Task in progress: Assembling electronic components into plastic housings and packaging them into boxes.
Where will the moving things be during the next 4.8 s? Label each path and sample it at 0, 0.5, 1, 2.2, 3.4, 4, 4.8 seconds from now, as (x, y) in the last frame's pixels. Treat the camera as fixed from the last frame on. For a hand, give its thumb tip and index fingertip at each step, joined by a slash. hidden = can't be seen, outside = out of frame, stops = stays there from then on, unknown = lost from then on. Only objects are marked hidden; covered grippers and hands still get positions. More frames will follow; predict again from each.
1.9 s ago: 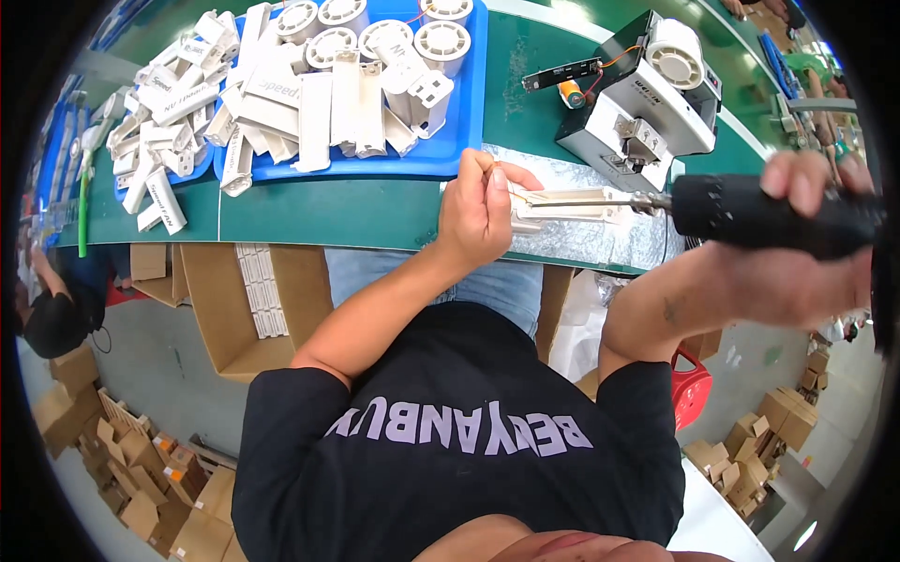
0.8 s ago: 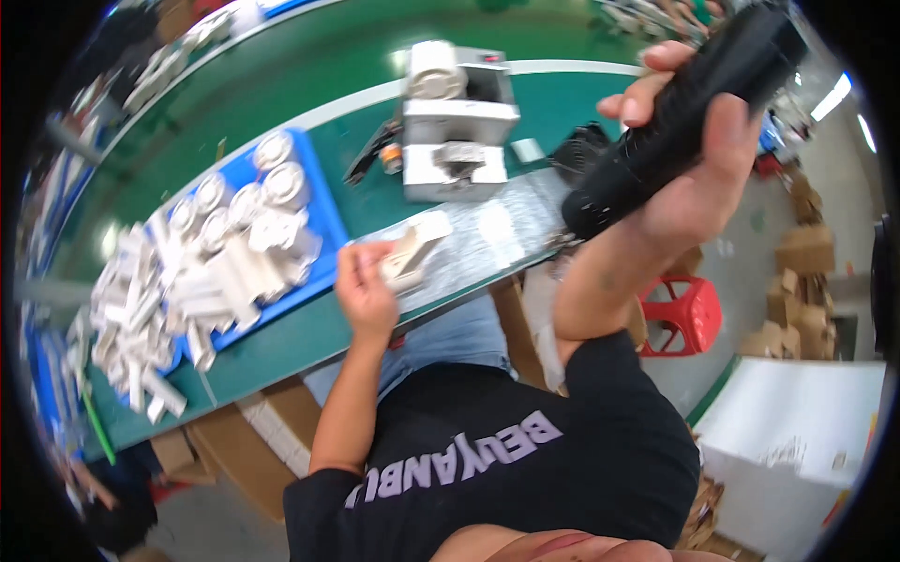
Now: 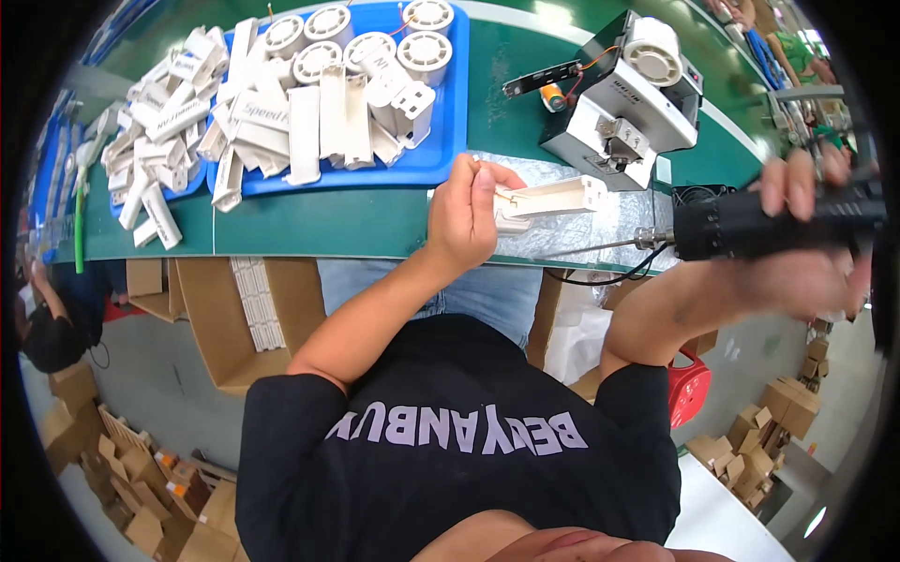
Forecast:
black electric screwdriver: (773, 222) (727, 181) (725, 203) (742, 182) (743, 232) (828, 281) (812, 153)
white handheld fan assembly: (537, 201) (543, 205) (539, 206) (551, 208) (549, 210) (564, 85) outside
left hand: (489, 169)/(494, 184) (492, 171)/(501, 182) (494, 170)/(501, 180) (501, 176)/(501, 189) (502, 177)/(510, 188) (527, 30)/(506, 31) unknown
right hand: (871, 270)/(845, 162) (866, 297)/(820, 135) (852, 277)/(786, 127) unknown

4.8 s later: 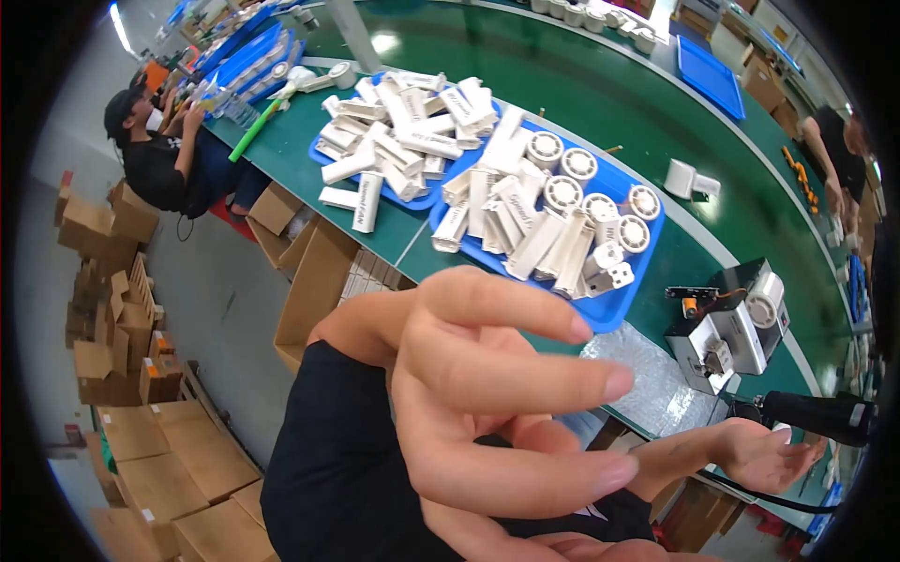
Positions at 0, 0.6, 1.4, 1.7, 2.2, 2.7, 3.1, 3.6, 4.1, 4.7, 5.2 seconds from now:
white fan handle housing: (607, 280) (607, 280) (607, 280) (607, 280) (607, 280) (607, 280) (607, 280) (607, 280) (607, 280) (638, 347) (634, 363)
left hand: (576, 487)/outside (427, 449)/(438, 402) (477, 205)/(464, 214) (402, 241)/(398, 200) (376, 207)/(359, 209) (438, 326)/(441, 320) (490, 335)/(469, 310) (505, 301)/(502, 289) (464, 331)/(460, 320) (560, 311)/(555, 297) (652, 227)/(637, 196)
right hand: (797, 425)/(812, 454) (551, 368)/(545, 361) (545, 377)/(548, 365) (549, 370)/(545, 361) (553, 370)/(547, 361) (546, 365)/(540, 358) outside (691, 525)/(725, 406) (610, 285)/(638, 260) (609, 348)/(637, 335) (612, 359)/(629, 346)

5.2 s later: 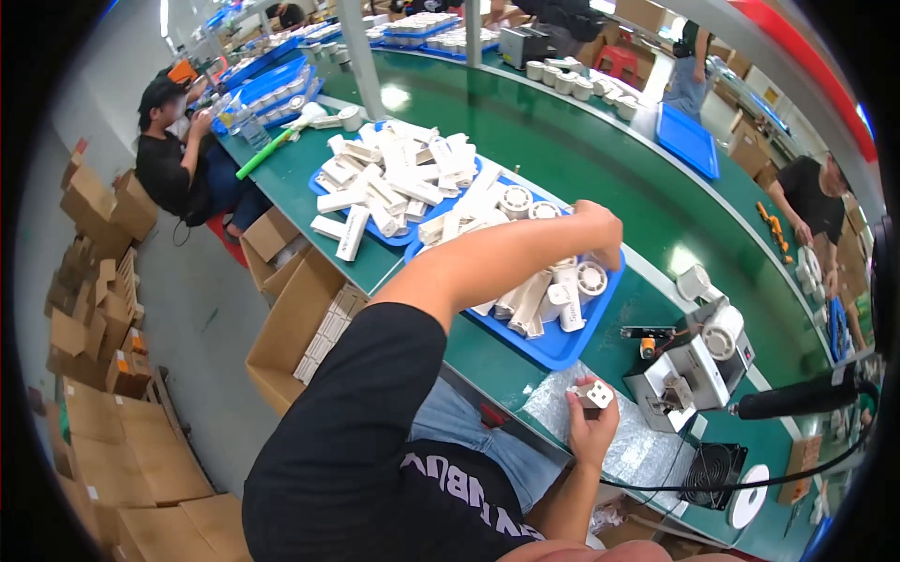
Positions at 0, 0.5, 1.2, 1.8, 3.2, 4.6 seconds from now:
white fan handle housing: (592, 396) (571, 364) (614, 416) (630, 401) (625, 423) (603, 438)
round white fan head: (602, 242) (570, 153) (565, 408) (554, 408) (573, 412) (554, 408)
left hand: (613, 271)/(600, 245) (562, 152)/(571, 143) (583, 377)/(589, 391) (572, 394)/(575, 396) (583, 443)/(610, 399) (570, 427)/(578, 420)
right hand: (571, 395)/(588, 382) (558, 379)/(581, 363) (595, 415)/(635, 394) (633, 412)/(637, 393) (598, 435)/(638, 403) (573, 443)/(608, 421)

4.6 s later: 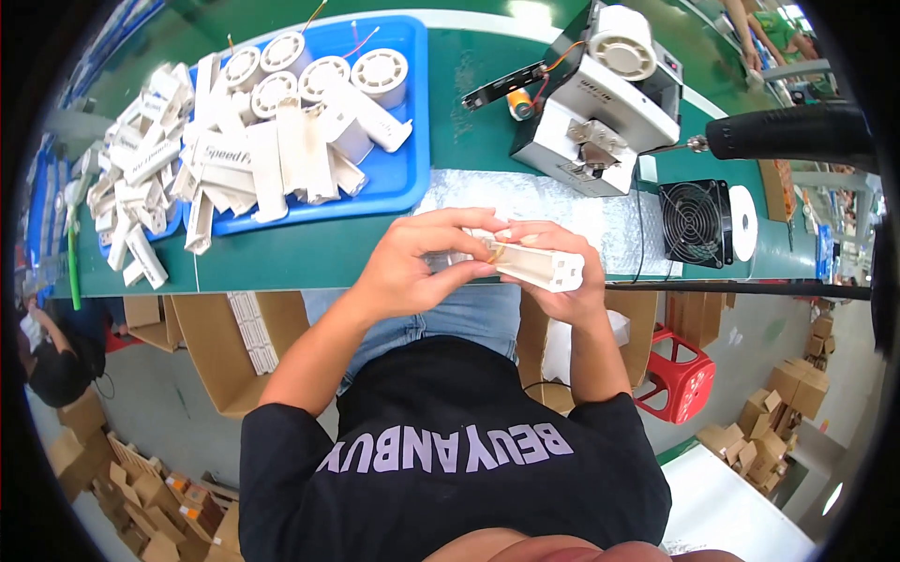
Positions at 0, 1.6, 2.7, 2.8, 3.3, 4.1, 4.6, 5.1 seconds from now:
black electric screwdriver: (790, 135) (733, 159) (783, 239) (804, 220) (766, 213) (720, 192) (810, 263) (752, 91)
white fan handle housing: (534, 264) (527, 215) (522, 214) (524, 204) (530, 212) (524, 217) (519, 202) (521, 206)
round white fan head: (450, 256) (471, 242) (472, 240) (478, 241) (486, 244) (475, 247) (481, 242) (483, 242)
left hand: (485, 268)/(487, 256) (467, 204)/(465, 205) (475, 207)/(469, 204) (470, 203)/(476, 205) (473, 205)/(477, 206) (474, 206)/(485, 208) (466, 203)/(470, 206) (464, 206)/(468, 208)
right hand: (502, 282)/(528, 238) (862, 215)/(747, 82) unknown

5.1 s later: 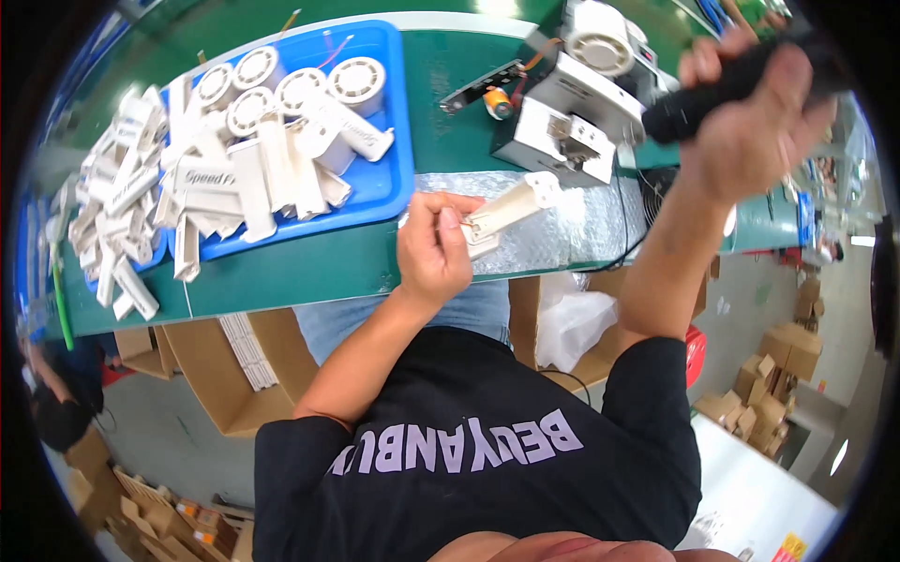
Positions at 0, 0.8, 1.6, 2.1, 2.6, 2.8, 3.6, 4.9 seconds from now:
black electric screwdriver: (734, 87) (712, 177) (729, 131) (756, 146) (750, 123) stops
white fan handle housing: (512, 207) (525, 220) (532, 206) outside outside stops
round white fan head: (478, 244) (477, 248) (491, 242) (414, 61) outside stops
white fan handle housing: (326, 145) (326, 145) (326, 145) (326, 145) (326, 145) (326, 145) (512, 200) (548, 253)
round white fan head: (259, 70) (259, 70) (259, 70) (259, 70) (259, 70) (271, 60) (421, 264) (499, 252)
left hand: (453, 208)/(458, 209) (468, 215)/(474, 212) (479, 196)/(485, 199) outside (270, 58)/(247, 47) (291, 73)/(258, 56) (438, 245)/(445, 220) (524, 283)/(507, 219)
right hand: (792, 60)/(777, 40) (867, 256)/(791, 124) (804, 181)/(704, 86) (781, 149)/(805, 131) (370, 133)/(358, 90) (337, 166)/(337, 96) (502, 220)/(518, 186) (555, 260)/(584, 190)

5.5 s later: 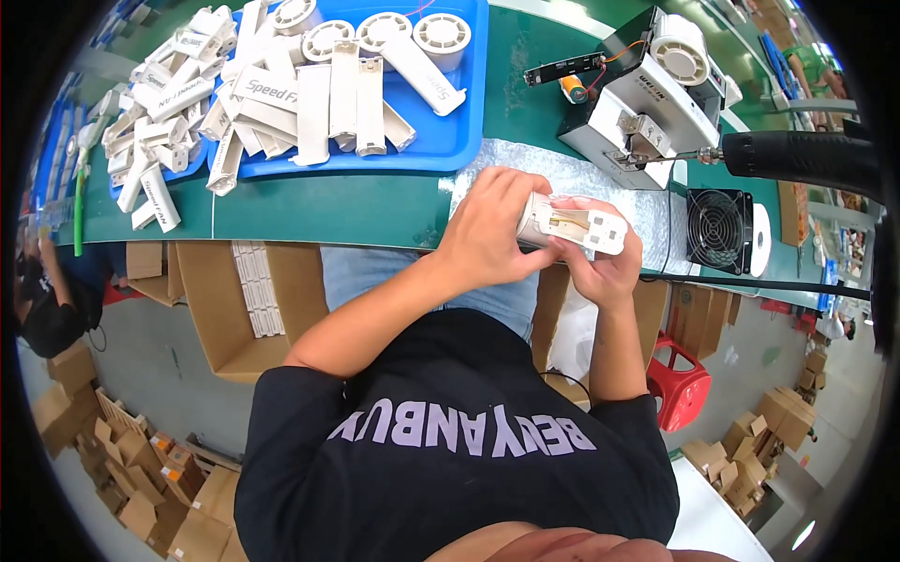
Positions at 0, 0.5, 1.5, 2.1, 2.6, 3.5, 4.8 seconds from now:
black electric screwdriver: (799, 157) (799, 157) (799, 157) (834, 195) (795, 161) (760, 193) (803, 209)
white fan handle housing: (579, 225) (577, 201) (599, 237) (589, 189) (580, 193) (582, 196) (575, 188)
left hand: (549, 243)/(550, 190) (552, 232)/(547, 185) (558, 209)/(562, 211) (517, 164)/(523, 177) (508, 163)/(521, 175) (528, 169)/(536, 177) (507, 165)/(519, 175)
right hand: (557, 236)/(580, 202) (554, 225)/(580, 187) (611, 258)/(629, 212) unknown

